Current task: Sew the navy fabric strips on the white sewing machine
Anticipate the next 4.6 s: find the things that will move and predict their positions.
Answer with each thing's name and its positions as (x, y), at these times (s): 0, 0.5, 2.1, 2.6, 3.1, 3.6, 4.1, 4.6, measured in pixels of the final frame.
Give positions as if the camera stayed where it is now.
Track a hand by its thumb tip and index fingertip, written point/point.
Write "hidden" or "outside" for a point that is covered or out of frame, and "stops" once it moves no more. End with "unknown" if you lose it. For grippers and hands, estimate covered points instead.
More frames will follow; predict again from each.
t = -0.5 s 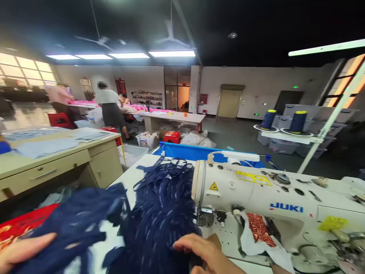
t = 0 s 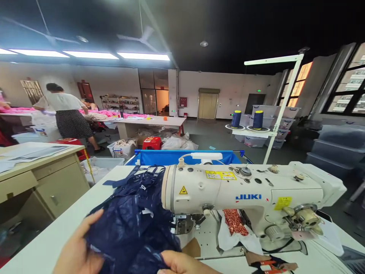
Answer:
bundle of navy fabric strips: (130, 232) (139, 229) (136, 226) (136, 228) (135, 229) (134, 220) (133, 223) (133, 228)
left hand: (105, 208)/(114, 205) (156, 191)/(158, 181) (162, 232)/(180, 224) (165, 219)/(174, 221) unknown

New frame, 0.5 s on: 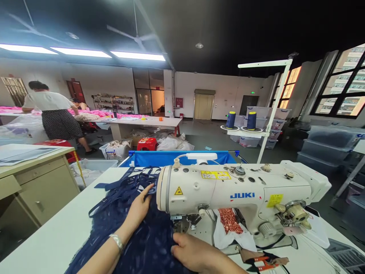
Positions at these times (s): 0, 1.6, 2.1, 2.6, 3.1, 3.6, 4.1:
bundle of navy fabric strips: (134, 232) (131, 230) (130, 231) (130, 233) (128, 224) (127, 227) (128, 232)
left hand: (152, 193)/(154, 183) (158, 235)/(176, 226) (161, 221)/(170, 222) unknown
right hand: (174, 251)/(170, 254) (179, 228)/(176, 225) (180, 227)/(179, 220) (181, 229)/(182, 224) (182, 226)/(184, 223) unknown

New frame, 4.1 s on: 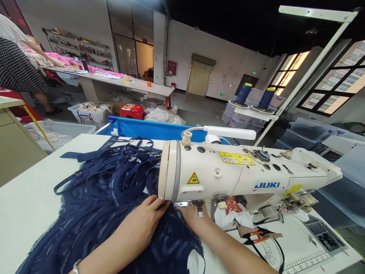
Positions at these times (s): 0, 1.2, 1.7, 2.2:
left hand: (155, 214)/(171, 202) (153, 214)/(167, 210) (152, 215)/(169, 204) (154, 215)/(169, 205)

